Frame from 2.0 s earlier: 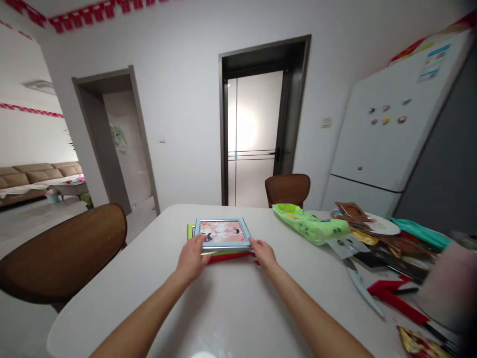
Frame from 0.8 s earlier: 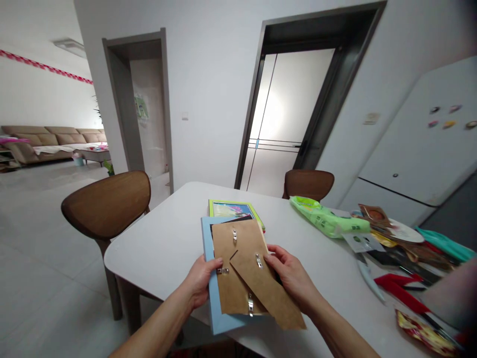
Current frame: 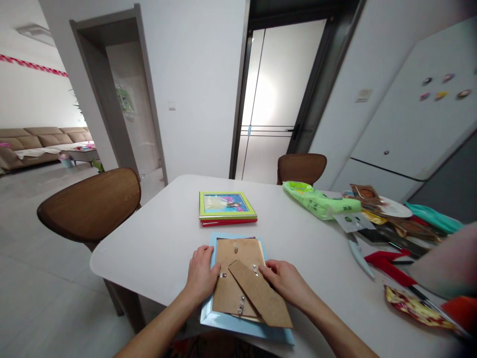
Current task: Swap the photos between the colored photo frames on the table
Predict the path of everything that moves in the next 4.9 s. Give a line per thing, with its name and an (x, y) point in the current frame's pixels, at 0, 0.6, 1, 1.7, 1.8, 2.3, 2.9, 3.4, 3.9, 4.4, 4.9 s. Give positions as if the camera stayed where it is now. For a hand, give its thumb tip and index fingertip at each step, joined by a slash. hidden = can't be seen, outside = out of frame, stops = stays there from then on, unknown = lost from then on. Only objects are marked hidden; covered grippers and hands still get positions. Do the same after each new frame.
light blue photo frame: (242, 284) (243, 283) (241, 283) (239, 282) (239, 283) (234, 277) stops
brown backing board with stand: (241, 277) (252, 277) (242, 277) (240, 278) (240, 278) (236, 283) (236, 283) (235, 274) (228, 266) (190, 255) (154, 264)
left hand: (216, 264)/(215, 248) (213, 265)/(216, 251) (217, 267)/(216, 251) (215, 270)/(214, 252) (210, 259)/(209, 245) (242, 217)/(230, 192) (221, 190)/(232, 222) (235, 328)/(224, 270) (229, 309)/(218, 261) (181, 286)/(175, 255) (137, 295)/(140, 268)
right hand: (261, 264)/(267, 280) (271, 262)/(270, 269) (258, 263)/(251, 269) (257, 253)/(256, 257) (254, 247)/(255, 259) (234, 214)/(232, 201) (251, 188)/(248, 219) (242, 295)/(238, 272) (238, 271)/(230, 259) (242, 256)/(240, 250) (243, 306)/(237, 280)

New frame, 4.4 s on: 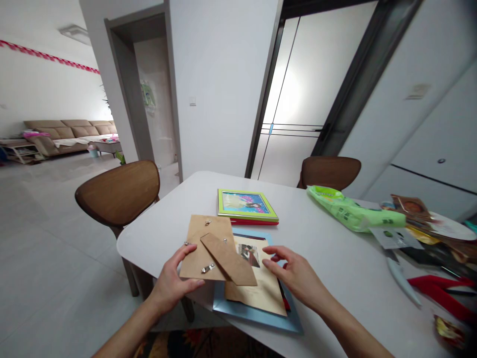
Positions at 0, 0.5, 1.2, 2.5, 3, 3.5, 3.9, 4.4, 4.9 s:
brown backing board with stand: (211, 249) (174, 252) stops
pink portrait photo with cream paper back: (255, 273) (255, 273) (253, 268) (264, 262) (308, 260) (302, 264) (264, 263) (246, 270) (251, 265)
left hand: (203, 277)/(196, 246) (159, 279)/(161, 254) (254, 313)/(248, 282) (251, 259)/(248, 259) unknown
right hand: (266, 257)/(262, 250) (264, 306)/(257, 280) (277, 278)/(273, 266) (280, 244)/(274, 240) (298, 246)/(293, 252) (296, 248)/(292, 245) (276, 245)/(271, 243) (262, 248)/(257, 242) (267, 245)/(262, 239)

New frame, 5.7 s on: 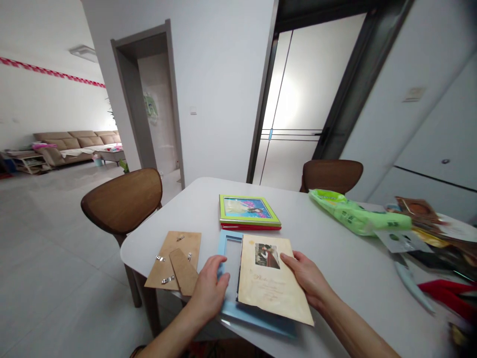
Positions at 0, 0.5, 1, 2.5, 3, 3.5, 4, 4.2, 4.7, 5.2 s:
light blue photo frame: (250, 280) (250, 280) (250, 280) (250, 280) (250, 280) (250, 280) (252, 267) stops
brown backing board with stand: (176, 260) (176, 260) (176, 260) (250, 271) (253, 267) stops
pink portrait photo with cream paper back: (270, 275) (252, 270) (253, 271) hidden hidden hidden hidden hidden hidden hidden
left hand: (228, 275)/(230, 261) (236, 289)/(235, 271) (252, 306)/(245, 280) (242, 307)/(240, 278) (248, 306)/(246, 279) (244, 300)/(247, 282) (248, 322)/(245, 303) (247, 322)/(243, 303) (245, 321)/(243, 302) (243, 319)/(241, 303)
right hand: (277, 253)/(277, 251) (262, 251)/(259, 249) (262, 255)/(267, 243) (277, 305)/(264, 285) (278, 303)/(269, 288) (278, 300)/(270, 283) (271, 271)/(269, 269) (271, 264)/(270, 267) stops

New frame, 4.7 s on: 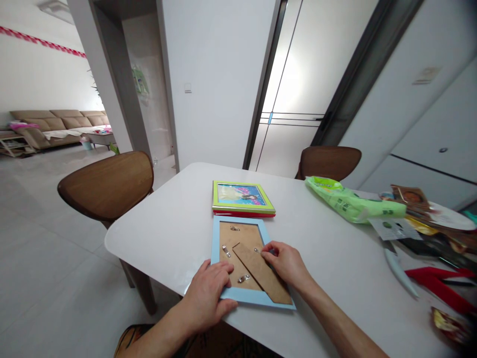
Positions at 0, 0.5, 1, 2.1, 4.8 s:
light blue photo frame: (244, 257) (244, 258) (242, 256) (243, 261) (333, 242)
left hand: (233, 310)/(232, 291) (231, 309)/(230, 293) (229, 307)/(230, 291) (229, 312)/(229, 294) (350, 284)/(316, 244)
right hand: (265, 251)/(263, 254) (266, 252)/(261, 253) (244, 289)/(234, 285) (232, 241)/(228, 239) (377, 268)/(372, 252)

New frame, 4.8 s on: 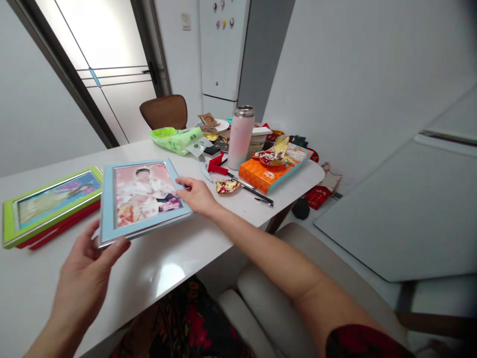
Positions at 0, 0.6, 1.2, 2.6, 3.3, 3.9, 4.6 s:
light blue photo frame: (143, 196) (174, 190) (182, 195) stops
pink portrait photo with cream paper back: (145, 195) (174, 189) (182, 193) stops
lime green photo frame: (54, 202) (54, 202) (53, 211) outside (84, 294) (81, 300) (76, 300)
brown backing board with stand: hidden hidden hidden outside (68, 300) (66, 305) (66, 305)
blue photo of figure in yellow: (56, 200) (56, 200) (52, 209) hidden hidden hidden hidden
left hand: (129, 233)/(112, 214) (159, 222)/(152, 211) (18, 276)/(29, 266) outside (8, 336)/outside (11, 355)/outside outside
right hand: (175, 192)/(175, 181) (191, 184)/(194, 180) (54, 227)/(52, 226) outside/(22, 171) (101, 264)/(105, 246) (97, 266)/(93, 260) (11, 341)/(26, 337)

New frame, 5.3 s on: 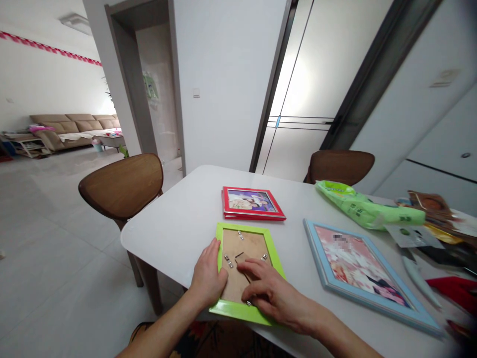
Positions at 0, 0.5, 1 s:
right hand: (258, 301)/(245, 307) (243, 233)/(242, 237) (241, 237)/(238, 235)

